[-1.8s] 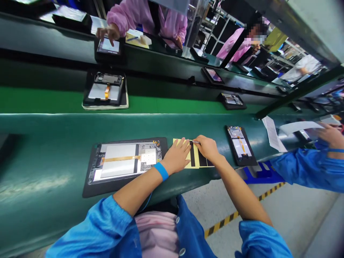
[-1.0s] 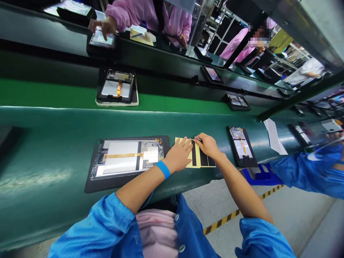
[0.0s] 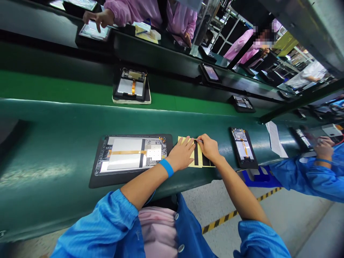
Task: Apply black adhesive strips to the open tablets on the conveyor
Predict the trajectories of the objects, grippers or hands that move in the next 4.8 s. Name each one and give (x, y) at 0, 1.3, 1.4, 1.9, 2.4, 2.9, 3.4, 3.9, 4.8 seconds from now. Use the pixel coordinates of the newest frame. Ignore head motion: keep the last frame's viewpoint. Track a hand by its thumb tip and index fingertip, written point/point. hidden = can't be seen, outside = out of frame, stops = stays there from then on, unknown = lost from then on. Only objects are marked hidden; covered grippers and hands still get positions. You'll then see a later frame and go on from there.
open tablet on black foam pad: (132, 156) (132, 156) (132, 156) (132, 156) (132, 156) (116, 146) (82, 86) (87, 73) (87, 73)
yellow sheet of black adhesive strips: (197, 153) (197, 153) (197, 153) (197, 153) (197, 153) (197, 153) (197, 153) (198, 156) (195, 142)
metal tweezers: (199, 140) (116, 153) (117, 152) (119, 150) (143, 148) (184, 134) (191, 128) hidden hidden
left hand: (193, 159)/(194, 145) (102, 184)/(108, 176) (99, 181)/(104, 173) (114, 176)/(115, 157) (115, 169)/(114, 149) (111, 171)/(119, 154) (81, 106)/(83, 96) (131, 125)/(132, 116) (175, 168)/(184, 157)
right hand: (198, 140)/(197, 141) (114, 155)/(115, 155) (114, 153)/(116, 153) (117, 151)/(119, 151) (141, 149)/(140, 147) (179, 132)/(181, 133) (187, 127)/(187, 128) (192, 137)/(195, 139) unknown

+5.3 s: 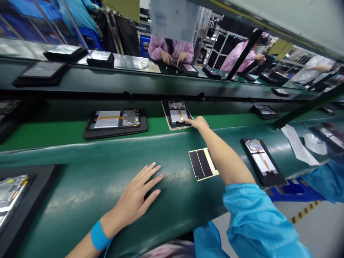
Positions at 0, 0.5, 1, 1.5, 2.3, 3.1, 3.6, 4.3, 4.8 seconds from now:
open tablet on white-edged foam pad: (178, 114) (175, 117) (154, 157) (151, 206) (160, 198) stops
metal tweezers: hidden hidden hidden (162, 238) (143, 207) (141, 210) (141, 212) (140, 213) (143, 209)
left hand: (157, 189)/(164, 177) (149, 187)/(155, 176) (127, 168)/(132, 164) (129, 187)/(136, 178) (122, 208)/(121, 211) (120, 224)/(127, 210) (127, 226)/(132, 206) (128, 227)/(130, 206) (132, 226)/(133, 204)
right hand: (185, 120)/(193, 122) (176, 123)/(183, 127) (152, 191)/(158, 193) outside/(146, 250) (141, 206)/(139, 205) (139, 204)/(138, 207) (138, 204)/(138, 208) (137, 207)/(138, 211) (138, 205)/(136, 205)

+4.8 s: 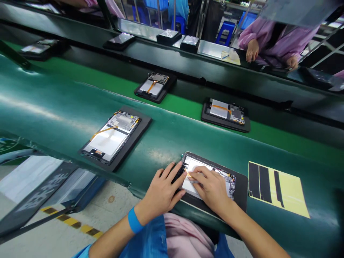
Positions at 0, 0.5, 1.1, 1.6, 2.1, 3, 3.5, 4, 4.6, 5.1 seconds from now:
metal tweezers: (195, 183) (195, 182) (194, 184) (195, 184) (196, 183) (195, 179) (190, 170) (231, 180) (267, 170) (258, 166)
left hand: (183, 189)/(187, 174) (183, 190)/(186, 174) (182, 189)/(186, 175) (182, 189)/(186, 175) (181, 190)/(185, 176) (184, 191)/(188, 176) (184, 191)/(188, 176) (179, 186)/(186, 172) (250, 189)/(249, 176) (253, 185)/(250, 170)
right hand: (193, 177)/(189, 176) (195, 180)/(189, 174) (196, 181)/(188, 174) (195, 182)/(188, 174) (196, 180)/(188, 173) (194, 178)/(185, 174) (188, 169)/(188, 171) (228, 183)/(226, 178) (262, 168)/(259, 169) (257, 166)/(251, 163)

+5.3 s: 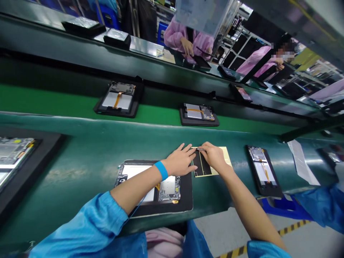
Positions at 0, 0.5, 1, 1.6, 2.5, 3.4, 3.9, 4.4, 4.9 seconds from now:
metal tweezers: (200, 149) (201, 149) (205, 147) (201, 148) (201, 147) (173, 166) (132, 180) (134, 182) (166, 144)
left hand: (197, 168)/(196, 156) (198, 167)/(196, 155) (199, 167)/(197, 156) (198, 167)/(197, 155) (198, 166)/(197, 155) (163, 144)/(168, 137) (108, 193)/(118, 181) (121, 206)/(129, 186) (125, 199)/(130, 177)
right hand: (201, 149)/(197, 149) (199, 147)/(199, 150) (204, 146)/(204, 148) (199, 146)/(200, 148) (199, 146)/(200, 149) (168, 166)/(169, 170) (128, 185)/(128, 186) (131, 180)/(130, 182) (160, 144)/(163, 144)

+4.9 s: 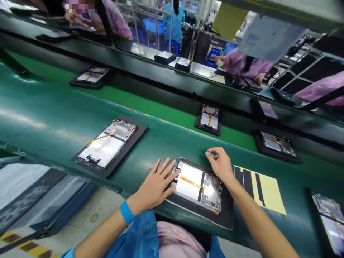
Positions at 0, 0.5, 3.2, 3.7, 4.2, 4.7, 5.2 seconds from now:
open tablet on white-edged foam pad: (200, 189) (202, 190) (225, 118) stops
open tablet on black foam pad: (209, 119) (215, 119) (197, 161) (201, 187) (202, 183) stops
metal tweezers: (212, 154) hidden hidden (200, 215) (194, 192) (187, 184) (185, 186)
left hand: (174, 187)/(181, 171) (176, 206)/(187, 183) (195, 151)/(191, 143) (199, 172)/(206, 166) (170, 165)/(172, 167) (176, 175)/(177, 177) (176, 169)/(172, 176)
right hand: (207, 152)/(208, 153) (216, 137)/(222, 134) unknown

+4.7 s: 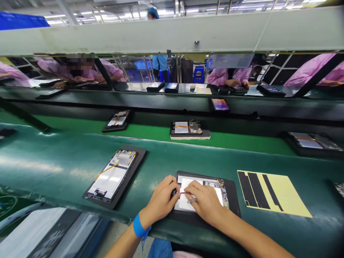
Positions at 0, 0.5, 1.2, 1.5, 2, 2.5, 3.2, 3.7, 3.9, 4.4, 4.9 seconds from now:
metal tweezers: (192, 200) (190, 203) (189, 202) (189, 205) (189, 209) (189, 209) (189, 209) (189, 209) (189, 207) (192, 205) (188, 188)
left hand: (179, 193)/(180, 195) (179, 187)/(176, 195) (179, 192)/(176, 194) (176, 191)/(175, 194) (172, 193)/(175, 197) (174, 200)/(178, 194) (176, 205)/(181, 193) (179, 207)/(182, 193) (179, 207)/(182, 193) (184, 212)/(184, 192) (188, 216)/(184, 193)
right hand: (189, 195)/(184, 194) (185, 194)/(184, 196) (186, 191)/(187, 193) (188, 193)/(186, 194) (187, 196)/(185, 197) (187, 196)/(185, 196) (186, 196)/(184, 196) (187, 196)/(184, 196) (186, 197)/(185, 195) (189, 213)/(184, 195) (183, 187)/(184, 190)

